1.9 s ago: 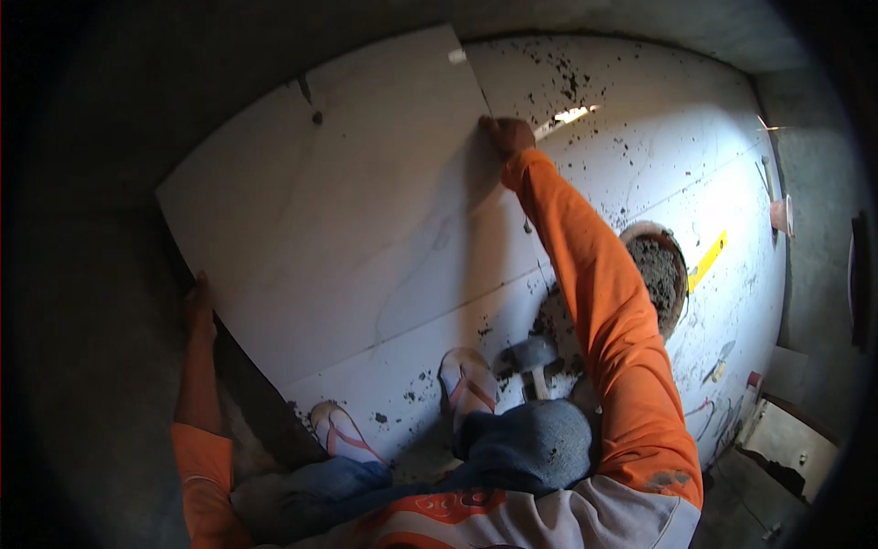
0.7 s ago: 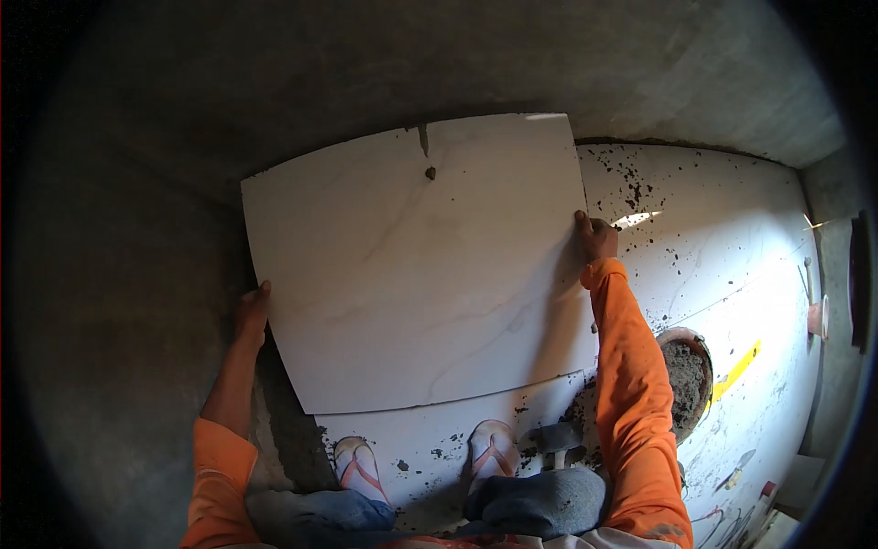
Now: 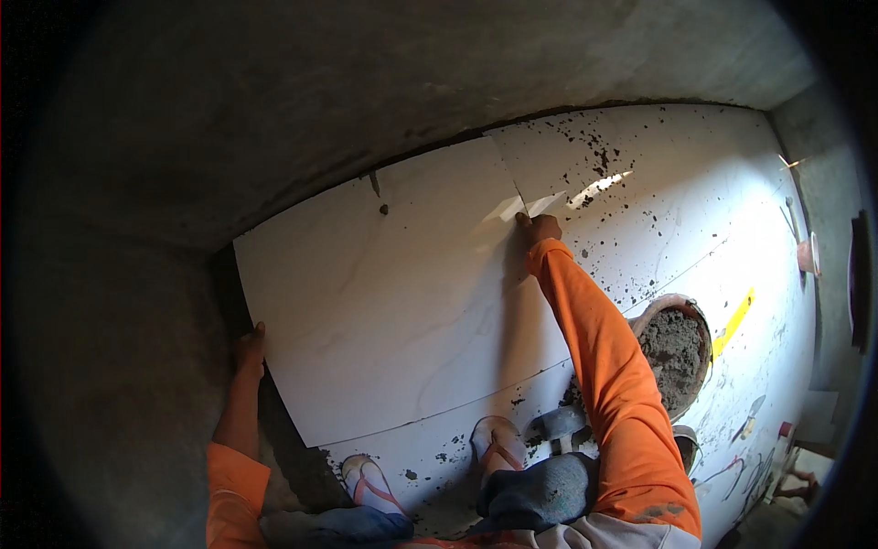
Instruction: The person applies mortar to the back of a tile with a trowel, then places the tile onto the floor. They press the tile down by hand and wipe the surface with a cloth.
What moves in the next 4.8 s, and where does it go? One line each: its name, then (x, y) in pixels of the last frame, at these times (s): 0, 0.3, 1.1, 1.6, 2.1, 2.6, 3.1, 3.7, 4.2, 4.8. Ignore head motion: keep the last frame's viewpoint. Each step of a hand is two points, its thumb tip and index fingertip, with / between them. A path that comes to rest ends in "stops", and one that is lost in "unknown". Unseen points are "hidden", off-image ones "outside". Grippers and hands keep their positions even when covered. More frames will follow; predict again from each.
large white marble-patterned tile: (391, 295) (386, 288) (395, 287) (398, 287) (402, 287) (399, 285) (403, 282) (399, 299) (387, 298) (402, 303)
left hand: (261, 322)/(264, 336) (263, 316)/(265, 333) (269, 310)/(274, 323) (285, 312)/(286, 324) (290, 310)/(291, 322) (297, 308)/(297, 323) (298, 310)/(292, 326) (303, 329)/(293, 329) (287, 323)/(274, 326) (270, 344)/(260, 344)
right hand: (519, 214)/(531, 228) (509, 207)/(527, 212) (552, 245)/(552, 247) (524, 366)/(533, 356) (548, 359)/(543, 342) (535, 359)/(535, 340) (487, 294)/(493, 264) unknown

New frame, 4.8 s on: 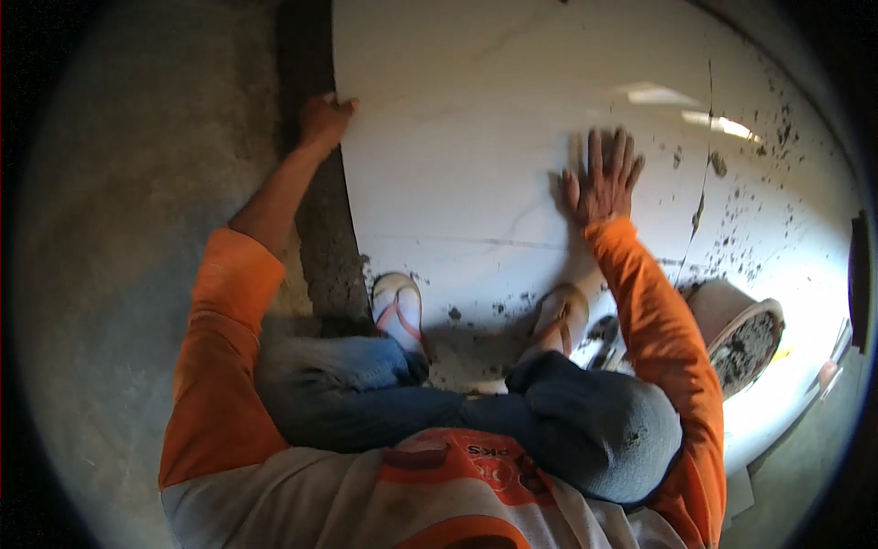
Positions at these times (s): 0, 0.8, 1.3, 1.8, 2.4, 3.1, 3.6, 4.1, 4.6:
large white marble-patterned tile: (521, 110) (522, 98) (543, 93) stops
brown cloth: hidden hidden hidden hidden hidden (465, 456) (465, 456) (465, 456) outside
left hand: (352, 95)/(332, 94) (304, 129)/(290, 119) (218, 147)/(213, 124) (234, 190)/(212, 164) (362, 122)/(345, 104) outside unknown
right hand: (566, 174)/(595, 131) (457, 193)/(483, 148) (509, 222)/(544, 192) (577, 291)/(594, 251) (684, 270)/(685, 246) outside/(659, 546) outside outside outside

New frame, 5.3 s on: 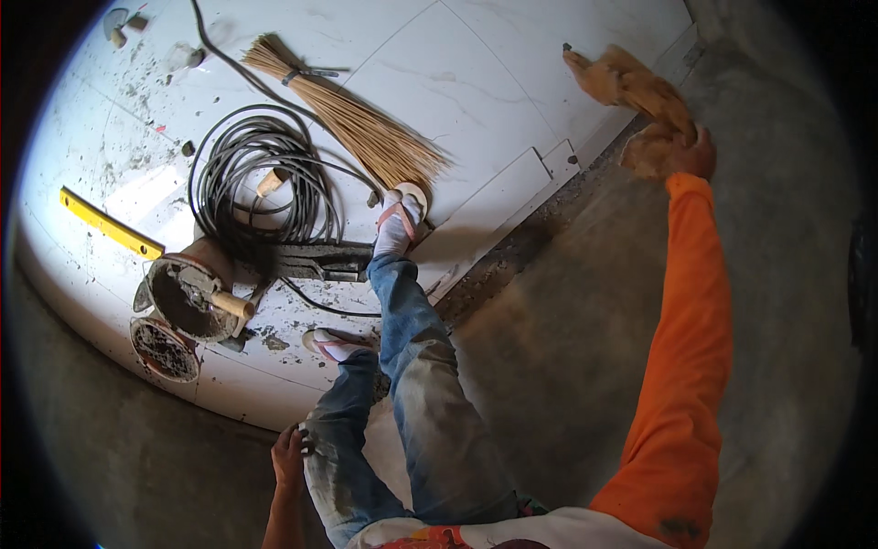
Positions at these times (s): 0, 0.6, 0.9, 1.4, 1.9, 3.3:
brown cloth: (645, 110) (380, 543) outside outside (276, 516) (278, 470)
left hand: (295, 432)/(297, 425) outside outside outside (280, 523)/(281, 516) (275, 469)/(275, 466)
right hand: (676, 135)/(690, 128) outside outside outside (283, 522)/(283, 515) (206, 432)/(205, 425)

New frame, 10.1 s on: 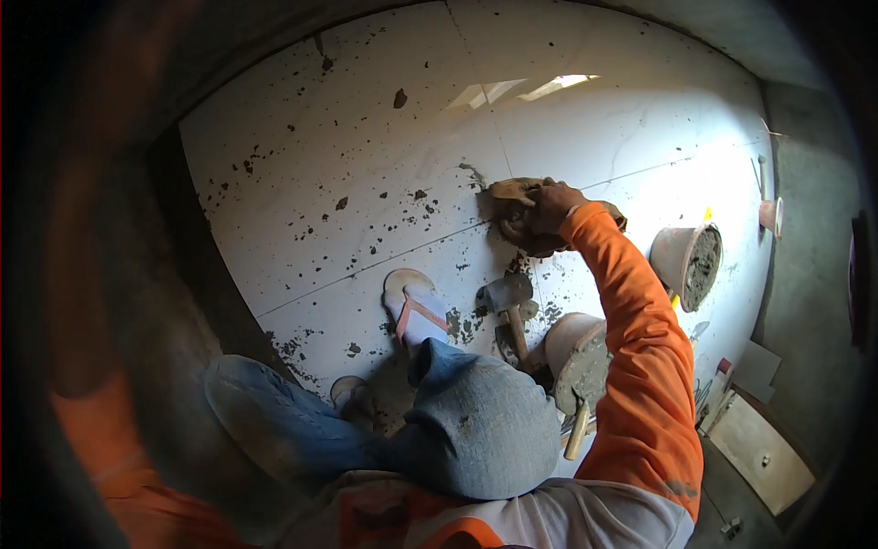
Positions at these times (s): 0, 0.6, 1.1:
brown cloth: (535, 217) (544, 244) (326, 310)
right hand: (539, 222)/(542, 206) (553, 246)/(562, 239) (318, 312)/(334, 302)

